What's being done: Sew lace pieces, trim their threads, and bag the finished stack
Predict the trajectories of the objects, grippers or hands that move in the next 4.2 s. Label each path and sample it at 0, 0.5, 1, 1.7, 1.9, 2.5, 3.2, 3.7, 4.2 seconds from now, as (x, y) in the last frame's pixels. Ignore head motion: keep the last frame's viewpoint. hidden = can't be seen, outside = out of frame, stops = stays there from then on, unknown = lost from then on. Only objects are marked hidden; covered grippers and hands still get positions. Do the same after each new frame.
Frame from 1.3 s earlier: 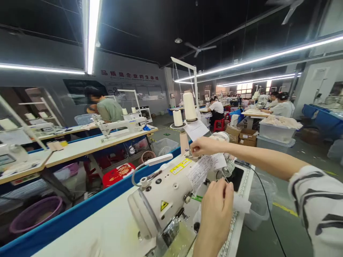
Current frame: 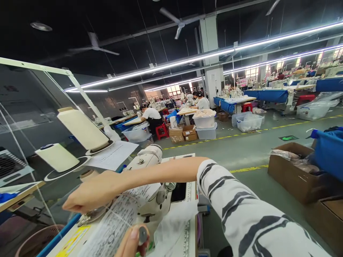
small metal bobbin: hidden (145, 236) (142, 234) (131, 243) (118, 252) (110, 253) (94, 250) (126, 212) (111, 246)
white thread strand: hidden (130, 222) (126, 221) (120, 219) (100, 237) (97, 235) (87, 234) (112, 203) hidden

